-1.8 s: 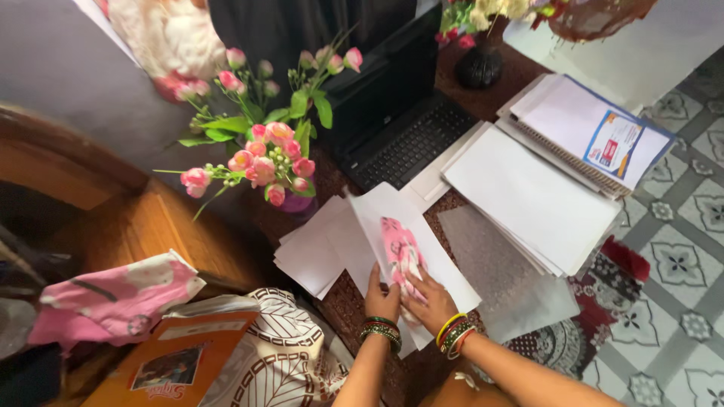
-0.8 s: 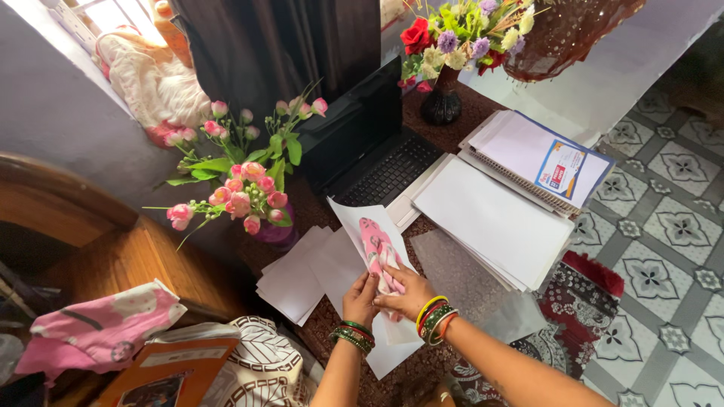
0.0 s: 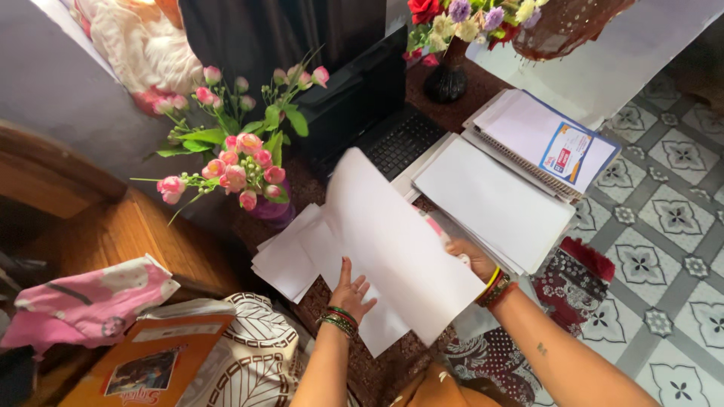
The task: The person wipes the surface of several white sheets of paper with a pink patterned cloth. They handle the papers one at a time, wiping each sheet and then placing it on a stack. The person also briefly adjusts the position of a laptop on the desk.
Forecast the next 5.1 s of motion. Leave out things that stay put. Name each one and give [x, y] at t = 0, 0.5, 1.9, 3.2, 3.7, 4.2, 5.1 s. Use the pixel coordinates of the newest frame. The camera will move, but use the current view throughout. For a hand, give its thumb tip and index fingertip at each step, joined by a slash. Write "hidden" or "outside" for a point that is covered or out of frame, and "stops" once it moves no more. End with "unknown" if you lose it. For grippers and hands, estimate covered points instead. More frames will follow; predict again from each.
pink patterned cloth: [437, 230] [463, 229] [406, 273] [403, 274] [380, 236] [379, 283] [419, 263]
white sheet of paper: [396, 246] [400, 270] [391, 284] [392, 288] [399, 291] [396, 281] [361, 265]
left hand: [343, 261]/[346, 270] [352, 290]/[349, 288] [351, 266]/[331, 256] [329, 253]/[330, 249] [341, 263]/[330, 248] [339, 271]/[328, 253] [336, 255]/[317, 221]
right hand: [446, 246]/[426, 251] [466, 255]/[471, 236] [420, 322]/[413, 292] [416, 322]/[406, 294] [391, 275]/[376, 252] [417, 317]/[383, 299] [435, 308]/[418, 281]

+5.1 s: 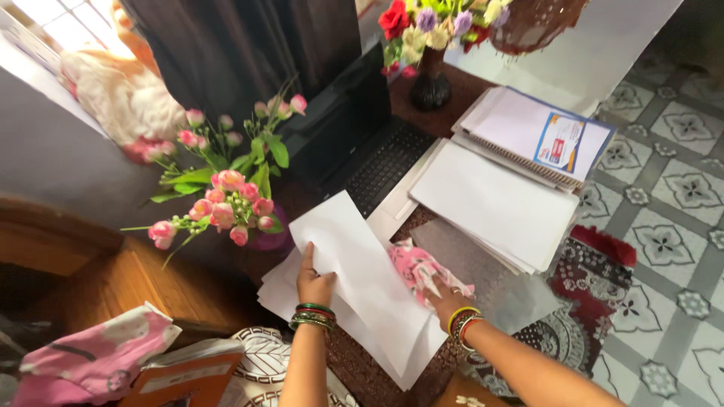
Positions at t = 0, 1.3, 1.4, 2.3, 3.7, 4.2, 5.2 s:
white sheet of paper: [360, 280] [492, 201] [487, 204] [488, 214] [485, 195] stops
left hand: [333, 274]/[310, 242] [474, 179]/[436, 162] [475, 201]/[450, 185] [433, 205]/[411, 187] [423, 194]/[404, 182] [420, 240]/[403, 227] [367, 316]/[354, 306]
right hand: [444, 314]/[423, 288] [536, 225]/[540, 231] [536, 227]/[540, 232] [461, 192]/[459, 170] [476, 224]/[479, 199] [471, 225]/[478, 199] [421, 294]/[422, 256]

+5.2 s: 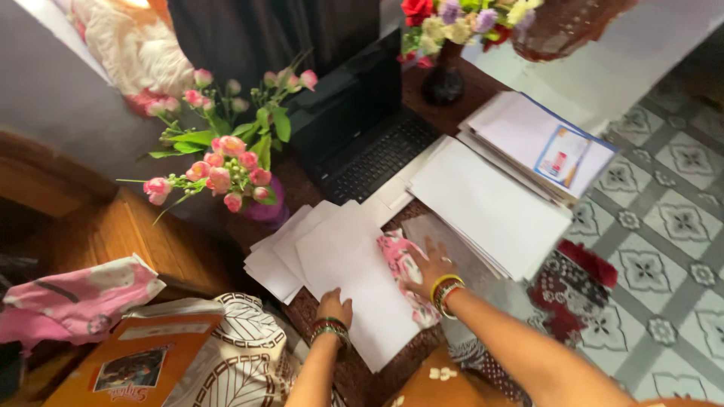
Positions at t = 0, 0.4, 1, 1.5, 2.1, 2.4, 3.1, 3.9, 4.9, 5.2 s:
pink patterned cloth: [403, 269] [387, 237] [378, 262] [380, 265] [379, 263] [379, 262] [375, 257] [365, 239] [376, 275] [337, 234]
left hand: [349, 299]/[337, 288] [340, 291]/[320, 286] [330, 276]/[309, 271] [318, 258]/[298, 244] [303, 253]/[296, 242] [309, 254]/[303, 248] [324, 270]/[297, 246] [345, 297]/[315, 258] [347, 296]/[316, 256] [341, 285]/[320, 257]
right hand: [405, 287]/[412, 250] [394, 267]/[399, 235] [388, 287]/[383, 255] [389, 289]/[384, 256] [389, 289]/[384, 256] [390, 288]/[383, 254] [393, 289]/[380, 257] [371, 288]/[366, 256] [390, 325]/[373, 290] [351, 262]/[341, 251]

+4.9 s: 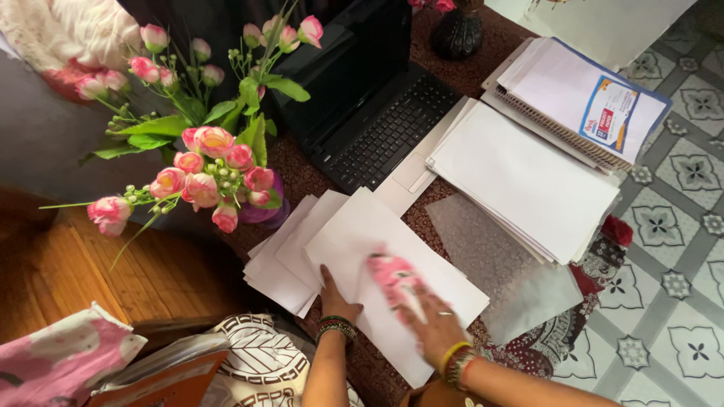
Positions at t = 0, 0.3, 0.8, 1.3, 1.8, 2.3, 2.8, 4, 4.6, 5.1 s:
pink patterned cloth: [396, 280] [344, 237] [389, 270] [364, 206] [415, 211] [364, 302] [339, 283] [342, 255] [374, 251] [404, 248]
white sheet of paper: [391, 283] [393, 289] [398, 284] [351, 217] [365, 283] [379, 286] [378, 290] [372, 294] [373, 295] [360, 287]
left hand: [363, 308]/[320, 264] [355, 296]/[324, 265] [370, 300]/[326, 262] [331, 235]/[293, 231] [327, 294]/[308, 293] [358, 320]/[323, 301] [359, 325]/[331, 303] [361, 343]/[332, 309] [356, 348]/[333, 312] [342, 319]/[311, 276]
right hand: [421, 339]/[397, 301] [367, 271]/[352, 259] [401, 324]/[393, 281] [390, 270]/[389, 213] [427, 268]/[425, 223] [418, 343]/[382, 321] [392, 296]/[345, 296] [369, 280]/[363, 257] [417, 301]/[390, 275] [431, 292]/[420, 273]

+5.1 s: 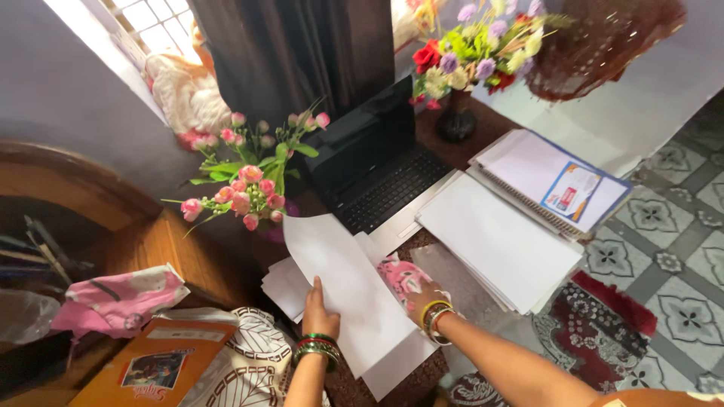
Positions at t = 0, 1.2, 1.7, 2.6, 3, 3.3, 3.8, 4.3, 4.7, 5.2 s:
pink patterned cloth: [403, 279] [405, 302] stops
white sheet of paper: [348, 292] [469, 195] [490, 242] stops
left hand: [331, 314]/[314, 276] [455, 220]/[426, 182] [476, 278]/[449, 255] [451, 268]/[434, 251] [453, 265]/[437, 248] [453, 267]/[438, 247] [453, 263]/[438, 243] [458, 258]/[440, 238] [462, 253]/[452, 221] [450, 241]/[455, 223]
right hand: [411, 312]/[407, 297] [530, 225]/[527, 206] [543, 267]/[539, 257] [477, 220]/[473, 197] [473, 220]/[465, 199] [472, 218]/[463, 196] [468, 215]/[464, 190] [468, 212]/[463, 186] [476, 221]/[463, 185] [472, 222]/[469, 187]

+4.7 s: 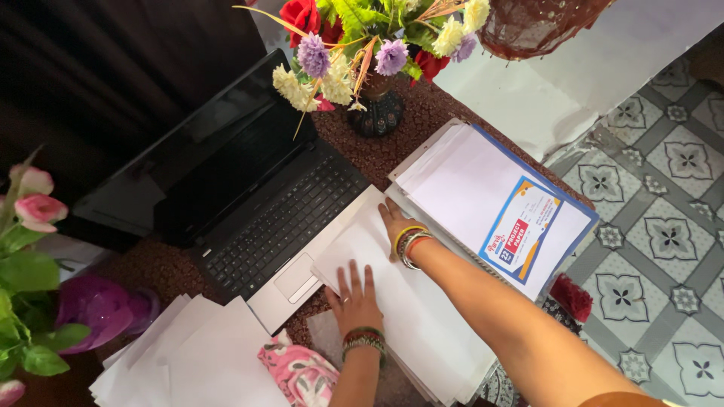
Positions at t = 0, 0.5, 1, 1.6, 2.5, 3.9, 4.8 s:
pink patterned cloth: [299, 371] [299, 371] [299, 371] [299, 371] [299, 371] [274, 369] [276, 368]
white sheet of paper: [224, 369] [224, 369] [224, 369] [224, 369] [224, 369] [224, 369] [262, 397]
left hand: [376, 312]/[362, 264] [359, 295]/[369, 262] [361, 296]/[369, 263] [369, 304]/[335, 268] outside [197, 376]/[171, 357] [171, 361]/[163, 349]
right hand: [395, 265]/[381, 204] [390, 265]/[389, 208] [398, 256]/[367, 210] [384, 322]/[376, 269] outside outside/[266, 380] outside/[265, 377]

